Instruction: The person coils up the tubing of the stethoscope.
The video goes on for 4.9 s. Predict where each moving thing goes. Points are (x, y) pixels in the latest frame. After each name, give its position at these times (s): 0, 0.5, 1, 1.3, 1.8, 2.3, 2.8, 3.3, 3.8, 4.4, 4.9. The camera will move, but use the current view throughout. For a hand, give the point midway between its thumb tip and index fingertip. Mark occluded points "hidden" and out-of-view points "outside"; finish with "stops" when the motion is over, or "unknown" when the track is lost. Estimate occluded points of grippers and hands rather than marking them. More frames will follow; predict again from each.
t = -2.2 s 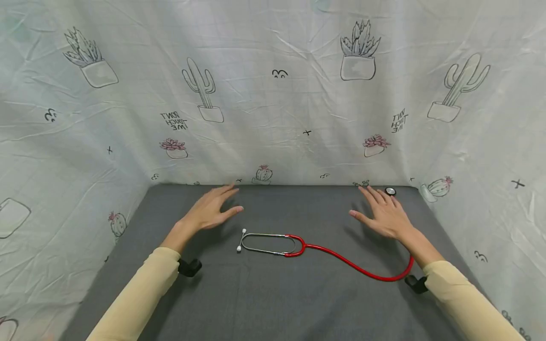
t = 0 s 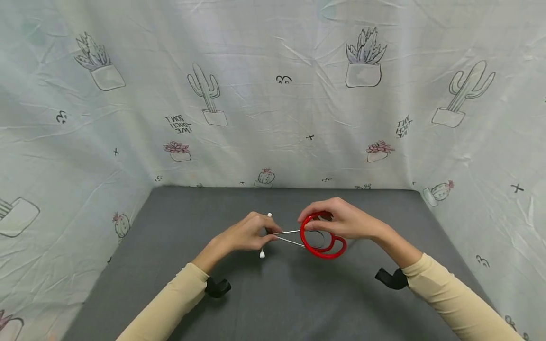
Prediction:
red stethoscope: (317, 238) (322, 236) (325, 221) (316, 205) (307, 201) (304, 205) (307, 226) (323, 240) (326, 233) (318, 217) (310, 201)
left hand: (277, 239) (287, 242) (290, 232) (285, 218) (280, 212) (277, 215) (282, 229) (291, 243) (292, 239) (283, 229) (277, 217)
right hand: (302, 229) (293, 208) (292, 225) (291, 236) (289, 249) (293, 242) (302, 230) (307, 217) (308, 203) (309, 216) (308, 229)

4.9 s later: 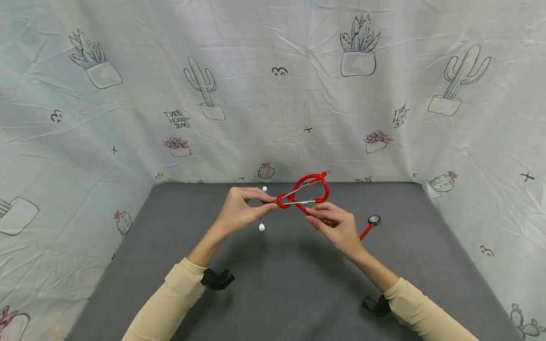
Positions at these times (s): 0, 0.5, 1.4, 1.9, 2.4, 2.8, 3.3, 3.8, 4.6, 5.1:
red stethoscope: (307, 192) (302, 186) (301, 194) (302, 207) (314, 220) (327, 236) (329, 236) (321, 214) (308, 193) (304, 183)
left hand: (275, 207) (272, 200) (271, 206) (274, 217) (283, 229) (292, 238) (293, 237) (287, 220) (278, 203) (276, 196)

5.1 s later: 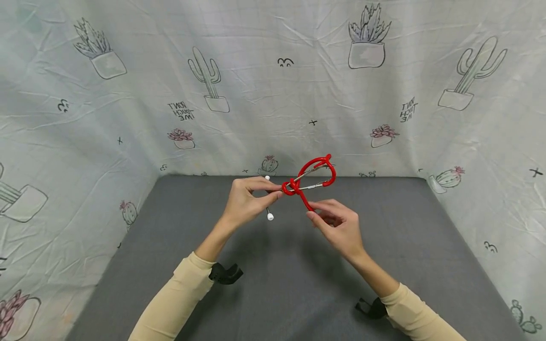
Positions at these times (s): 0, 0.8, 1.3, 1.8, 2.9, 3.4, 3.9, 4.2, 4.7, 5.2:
red stethoscope: (309, 180) (295, 162) (306, 187) (322, 220) (329, 219) (310, 193) (306, 186) (302, 184) (310, 198) (318, 228)
left hand: (280, 193) (272, 177) (278, 196) (290, 225) (292, 224) (277, 204) (278, 197) (277, 196) (282, 208) (288, 233)
right hand: (307, 213) (307, 223) (313, 219) (321, 208) (308, 208) (309, 222) (304, 231) (302, 237) (313, 231) (316, 227)

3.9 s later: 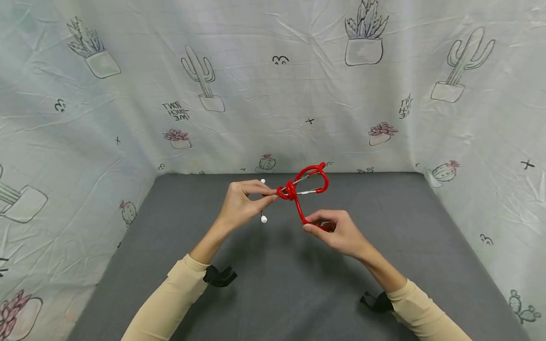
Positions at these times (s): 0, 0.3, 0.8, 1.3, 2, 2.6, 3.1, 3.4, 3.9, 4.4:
red stethoscope: (303, 186) (299, 184) (307, 198) (315, 228) (324, 246) (318, 225) (312, 207) (308, 199) (303, 195) (304, 204)
left hand: (275, 197) (274, 195) (278, 208) (285, 233) (289, 250) (285, 239) (281, 222) (279, 213) (276, 208) (276, 215)
right hand: (302, 231) (299, 238) (310, 231) (313, 227) (316, 216) (312, 199) (307, 210) (303, 219) (294, 239) (299, 242)

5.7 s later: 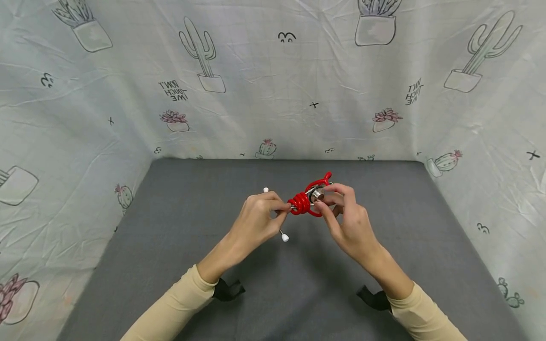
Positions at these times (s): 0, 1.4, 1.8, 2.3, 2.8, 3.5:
red stethoscope: (311, 200) (313, 202) (319, 201) (318, 202) (310, 209) (309, 225)
left hand: (287, 212) (291, 214) (295, 215) (295, 214) (287, 217) (284, 231)
right hand: (318, 197) (322, 199) (330, 195) (339, 192) (326, 205) (318, 224)

